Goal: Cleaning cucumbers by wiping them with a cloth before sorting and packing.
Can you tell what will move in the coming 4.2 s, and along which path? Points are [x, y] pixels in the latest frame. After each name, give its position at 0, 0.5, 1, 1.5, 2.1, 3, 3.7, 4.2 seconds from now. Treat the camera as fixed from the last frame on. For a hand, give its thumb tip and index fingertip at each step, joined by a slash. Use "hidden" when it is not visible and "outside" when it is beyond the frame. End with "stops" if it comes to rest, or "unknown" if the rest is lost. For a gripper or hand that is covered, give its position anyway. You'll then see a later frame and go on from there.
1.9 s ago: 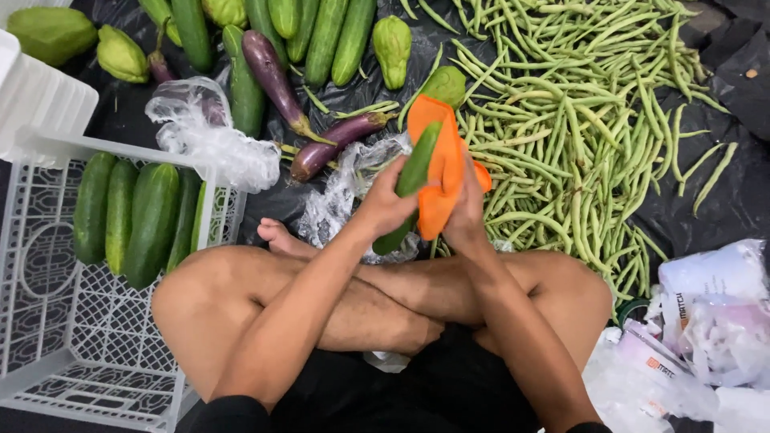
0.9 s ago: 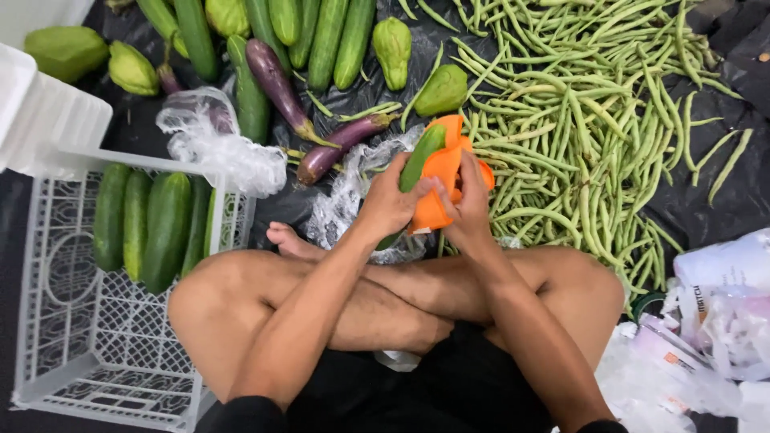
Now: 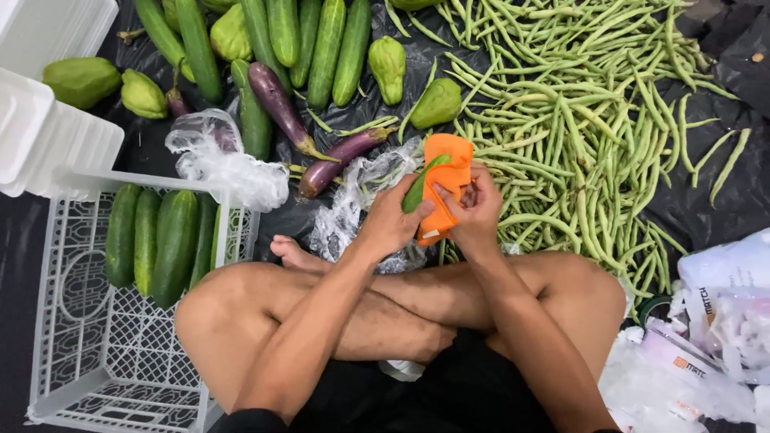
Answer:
green cucumber: [413, 196] [424, 212] [423, 215] [419, 212] [421, 218] [417, 224] [404, 229] [407, 249]
left hand: [436, 198]/[427, 183] [454, 212]/[441, 188] [453, 216]/[440, 196] [445, 209]/[439, 193] [453, 209]/[433, 195] [407, 174]/[432, 188] [412, 168]/[424, 180] [428, 183]/[432, 182]
right hand: [439, 186]/[450, 178] [463, 167]/[452, 190] [464, 168]/[454, 197] [462, 161]/[463, 194] [462, 161]/[458, 189] [453, 174]/[439, 176] [433, 181]/[439, 146] [442, 177]/[459, 139]

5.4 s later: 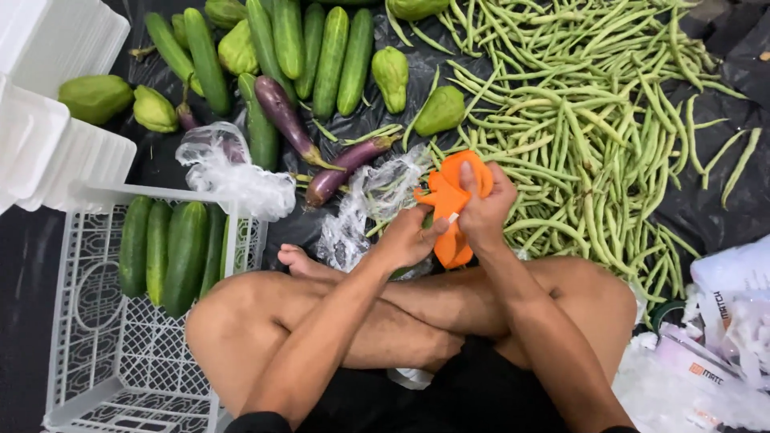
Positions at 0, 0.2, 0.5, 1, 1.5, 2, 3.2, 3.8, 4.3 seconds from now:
green cucumber: [423, 225] [411, 257] [405, 249] [376, 172] [373, 178] [373, 178] [384, 163] [425, 218] [429, 219]
orange cloth: [452, 202] [451, 206] [438, 183] [432, 215] [430, 209] [435, 211] [424, 211] [451, 197] [433, 184]
left hand: [445, 216]/[433, 214] [434, 199]/[433, 232] [399, 161]/[433, 188] [394, 173]/[389, 165] [399, 174]/[391, 152] [396, 172]/[387, 155] [397, 163]/[399, 166] [442, 210]/[428, 213] [451, 221]/[426, 220]
right hand: [460, 163]/[472, 193] [483, 171]/[486, 207] [423, 222]/[412, 179] [391, 235]/[397, 187] [437, 190]/[435, 177] [452, 193]/[445, 182] [444, 190]/[418, 175] [468, 176]/[476, 176] [456, 177]/[447, 166]

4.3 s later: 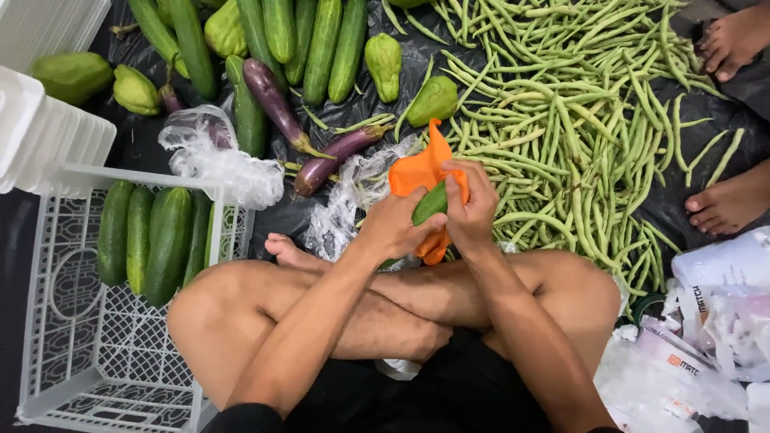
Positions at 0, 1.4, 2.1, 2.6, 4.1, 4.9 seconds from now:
green cucumber: [422, 213] [400, 239] [360, 137] [419, 193] [400, 161] [384, 178]
orange cloth: [427, 178] [409, 164] [385, 198] [424, 187] [415, 214] [425, 219]
left hand: [445, 215]/[419, 214] [406, 187]/[422, 194] [362, 153]/[388, 156] [420, 181]/[427, 196] [399, 171]/[395, 166] [420, 198]/[407, 162]
right hand: [450, 170]/[441, 159] [417, 202]/[404, 187] [375, 249]/[364, 238] [447, 177]/[453, 139] [404, 203]/[419, 173] [454, 164]/[444, 202]

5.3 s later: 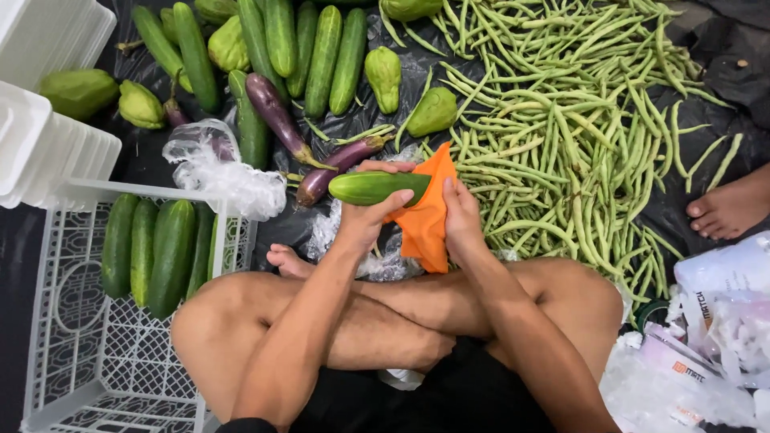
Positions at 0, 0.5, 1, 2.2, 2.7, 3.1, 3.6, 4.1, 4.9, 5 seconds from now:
green cucumber: [379, 188] [390, 193] [359, 168] [415, 204] [420, 228] [412, 231] [407, 220] [417, 212] [405, 213] [405, 219]
orange cloth: [427, 214] [438, 218] [419, 213] [436, 198] [454, 182] [452, 195] [443, 202] [437, 207] [426, 179] [428, 188]
left hand: [415, 197]/[396, 176] [421, 204]/[401, 176] [329, 153]/[352, 137] [423, 185]/[419, 170] [437, 198]/[440, 189] [430, 209]/[433, 199] [431, 214]/[424, 196] [439, 225]/[428, 194] [422, 221]/[418, 215] [424, 223]/[420, 219]
right hand: [453, 183]/[436, 182] [468, 177]/[452, 181] [445, 183]/[424, 187] [426, 217]/[430, 176] [455, 185]/[463, 156] [450, 186]/[459, 178] [439, 190]/[451, 177] [451, 175]/[441, 184] [435, 189]/[437, 172] [433, 188]/[438, 168]

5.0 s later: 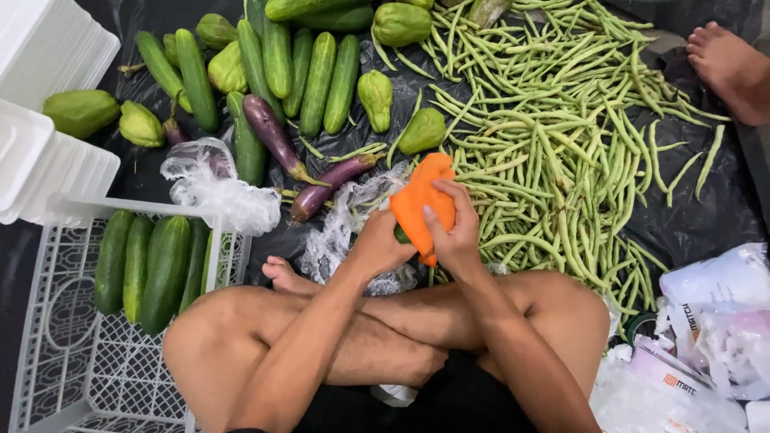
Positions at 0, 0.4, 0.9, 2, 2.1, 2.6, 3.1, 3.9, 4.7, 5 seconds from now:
green cucumber: [401, 232] [403, 220] [381, 217] [356, 199] [359, 200] [369, 208] [366, 206] [410, 202] [409, 218] [410, 217]
orange cloth: [422, 202] [422, 190] [407, 200] [403, 233] [405, 230] [409, 234] [414, 226] [442, 195] stops
left hand: [419, 237]/[415, 233] [425, 226]/[410, 211] [396, 197]/[384, 178] [287, 175]/[353, 175] [290, 181]/[354, 180] [312, 202]/[368, 199] [309, 186]/[368, 187] [423, 216]/[411, 181] [431, 224]/[419, 189] [431, 225]/[418, 191]
right hand: [427, 202]/[432, 184] [440, 189]/[433, 177] [413, 217]/[412, 202] [419, 200]/[414, 210] [427, 199]/[420, 210] [426, 200]/[415, 207] [412, 205]/[417, 213] [453, 217]/[430, 218] [421, 200]/[433, 191] [428, 197]/[435, 190]

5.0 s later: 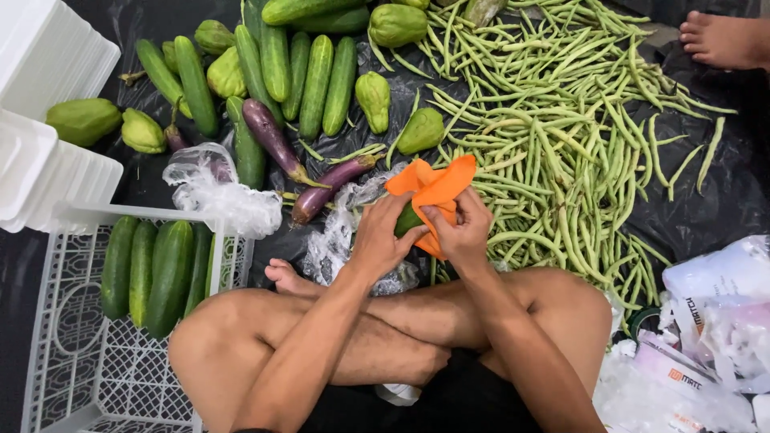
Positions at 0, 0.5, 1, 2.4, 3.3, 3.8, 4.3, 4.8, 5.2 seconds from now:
green cucumber: [407, 219] [404, 222] [423, 233] [413, 221] [375, 201] [367, 198] [372, 176] [298, 179] [35, 232]
orange cloth: [433, 194] [433, 195] [435, 208] [434, 185] [405, 244] [405, 233] [406, 222] [396, 240] [405, 235]
left hand: [427, 226]/[414, 193] [424, 228]/[415, 194] [439, 236]/[420, 214] [430, 234]/[421, 204] [416, 218]/[399, 194] [409, 205]/[385, 185] [388, 188]/[367, 173] [254, 173]/[311, 166] [23, 226]/outside
right hand: [423, 199]/[430, 191] [420, 203]/[437, 202] [463, 190]/[450, 197] [455, 196]/[450, 173] [409, 235]/[407, 212] [413, 218]/[422, 192] [400, 228]/[412, 189] [397, 223]/[416, 244] [406, 216]/[414, 229]

